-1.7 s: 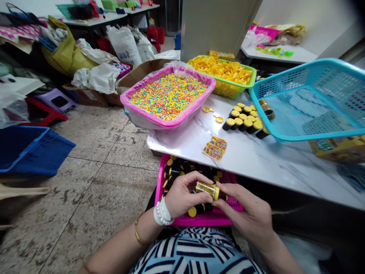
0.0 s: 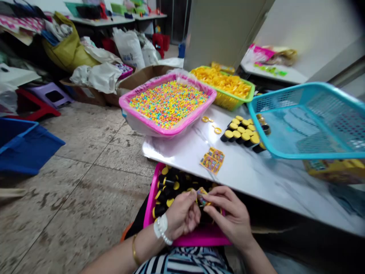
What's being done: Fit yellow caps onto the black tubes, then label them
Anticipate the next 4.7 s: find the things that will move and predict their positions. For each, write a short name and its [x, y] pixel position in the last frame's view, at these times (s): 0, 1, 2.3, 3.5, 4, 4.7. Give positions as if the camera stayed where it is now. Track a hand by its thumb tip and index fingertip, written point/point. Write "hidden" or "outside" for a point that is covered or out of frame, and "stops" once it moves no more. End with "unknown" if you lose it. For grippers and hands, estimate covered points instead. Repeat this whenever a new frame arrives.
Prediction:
black tube with yellow cap: [203, 198] [272, 123] stops
yellow printed label sleeve: [202, 196] [272, 123] stops
black tube with yellow cap: hidden hidden hidden [228, 135] [223, 161] [216, 171]
yellow printed label sleeve: hidden [208, 165] [214, 166] [197, 170] [206, 163] [204, 168]
left hand: [196, 188]/[203, 199] [210, 163]/[206, 162] [207, 164]/[210, 166] [196, 167]/[193, 171] [203, 163]/[200, 165] [200, 164]/[198, 170]
right hand: [213, 203]/[209, 193] [216, 168]/[213, 163] [223, 160]/[224, 177] [226, 141]/[220, 132] [226, 166]/[221, 157] [214, 176]/[215, 168]

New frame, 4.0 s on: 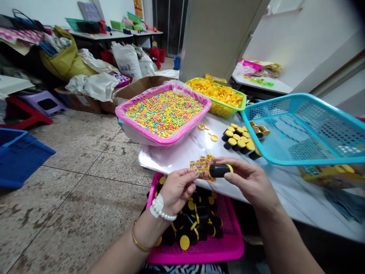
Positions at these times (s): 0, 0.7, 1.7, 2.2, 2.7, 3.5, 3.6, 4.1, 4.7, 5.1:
black tube with yellow cap: [221, 170] [215, 181] [217, 187] [203, 206] [203, 212] [202, 216] [202, 216] [282, 145] hidden hidden
yellow printed label sleeve: [204, 173] [202, 178] [207, 185] [198, 204] [199, 210] [201, 214] [201, 214] [280, 144] hidden hidden
left hand: [201, 172]/[198, 175] [198, 174]/[196, 180] [202, 183]/[196, 174] [209, 206]/[207, 201] [206, 209]/[206, 202] [199, 209]/[199, 217] [199, 207]/[199, 218] [208, 190]/[213, 195] [196, 169]/[193, 162] [189, 161]/[191, 160]
right hand: [224, 176]/[219, 166] [213, 186]/[213, 178] [215, 194]/[214, 178] [214, 213]/[210, 202] [211, 220]/[209, 210] [207, 222]/[208, 215] [207, 221]/[206, 212] [270, 153]/[274, 143] [234, 148]/[235, 142] [204, 164]/[203, 157]

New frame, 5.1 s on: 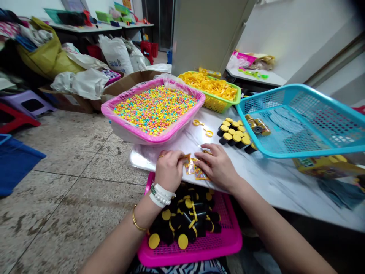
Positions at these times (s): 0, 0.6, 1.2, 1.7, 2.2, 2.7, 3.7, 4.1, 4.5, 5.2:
black tube with yellow cap: hidden hidden hidden hidden hidden [222, 143] [208, 173] [208, 180] [207, 181] [196, 194]
yellow printed label sleeve: [186, 160] [205, 183] [203, 178] [196, 183] [191, 181] [190, 169] [193, 173] [193, 177] [196, 180] [192, 193]
left hand: [183, 159]/[185, 157] [193, 186]/[193, 185] [189, 181]/[185, 178] [190, 183]/[188, 183] [193, 185]/[190, 182] [188, 170]/[186, 173] [191, 169]/[188, 173] [189, 171]/[186, 174] [189, 175]/[188, 179] [204, 198]/[201, 189]
right hand: [199, 161]/[197, 154] [209, 182]/[206, 189] [207, 179]/[208, 190] [201, 185]/[202, 194] [202, 176]/[199, 179] [224, 148]/[226, 140] [208, 176]/[211, 170] [207, 188]/[211, 178] [206, 185]/[210, 178] [206, 203]/[201, 190]

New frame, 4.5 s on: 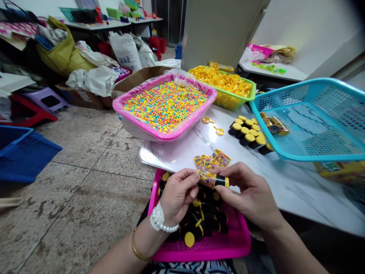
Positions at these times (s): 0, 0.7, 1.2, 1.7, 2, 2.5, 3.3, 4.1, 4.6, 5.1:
black tube with yellow cap: [219, 181] [207, 194] [208, 202] [209, 212] [207, 214] [207, 209] [216, 196] [279, 142] stops
yellow printed label sleeve: [207, 180] [203, 193] [205, 201] [207, 210] [206, 212] [207, 207] hidden [278, 141] stops
yellow printed label sleeve: hidden hidden hidden hidden hidden hidden hidden [213, 170] [207, 180] [214, 193]
left hand: [200, 174]/[198, 179] [216, 199]/[212, 189] [213, 209]/[210, 198] [206, 207]/[205, 213] [208, 206]/[208, 210] [208, 203]/[205, 214] [223, 192]/[223, 207] [210, 183]/[208, 189] [207, 184]/[207, 189] [204, 196]/[204, 195]
right hand: [218, 186]/[223, 178] [217, 204]/[212, 191] [213, 212]/[215, 203] [216, 222]/[216, 214] [214, 219]/[213, 213] [213, 219]/[213, 211] [229, 195]/[222, 182] [213, 167]/[211, 167] [216, 186]/[214, 175] [217, 192]/[219, 207]

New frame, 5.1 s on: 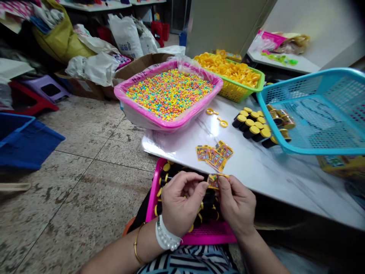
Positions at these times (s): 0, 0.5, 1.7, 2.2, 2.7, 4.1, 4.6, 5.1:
black tube with yellow cap: hidden hidden [226, 170] [221, 173] [210, 180] [204, 188] [227, 184] [284, 127]
yellow printed label sleeve: [215, 181] [203, 177] [207, 169] [207, 171] [201, 178] [203, 187] [225, 183] [261, 157]
left hand: [205, 183]/[205, 183] [204, 177]/[203, 181] [205, 165]/[201, 168] [204, 166]/[202, 169] [205, 176]/[203, 170] [203, 176]/[204, 182] [217, 172]/[220, 184] [221, 178]/[219, 184]
right hand: [218, 181]/[219, 195] [212, 176]/[211, 189] [229, 165]/[226, 161] [219, 177]/[227, 170] [214, 190]/[218, 175] [211, 196]/[211, 175] [237, 187]/[240, 180] [269, 128]/[273, 124]

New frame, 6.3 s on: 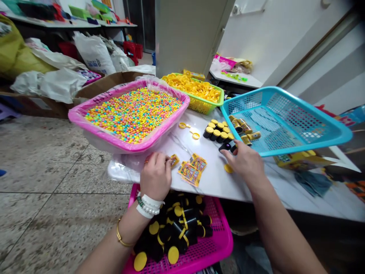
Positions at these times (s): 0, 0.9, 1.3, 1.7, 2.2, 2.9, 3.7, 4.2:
black tube: [227, 147] [212, 184] [210, 185] [212, 185] [216, 186] [216, 186] [214, 187] [212, 187]
yellow cap: [228, 168] [227, 169] [215, 184] [215, 184] [218, 185] [219, 183] [217, 185] [216, 182]
yellow printed label sleeve: [173, 161] [166, 158] stops
left hand: [170, 160]/[170, 161] [216, 191]/[215, 180] [214, 190]/[212, 184] [215, 191]/[212, 186] [216, 190]/[213, 191] [215, 190]/[213, 188] [215, 191]/[213, 188] [215, 178]/[216, 194]
right hand: [225, 151]/[233, 144] [226, 173]/[226, 166] [215, 191]/[210, 179] [211, 182]/[211, 178] [212, 179]/[218, 180] [212, 189]/[213, 180] [211, 181]/[215, 181] [216, 181]/[211, 177]

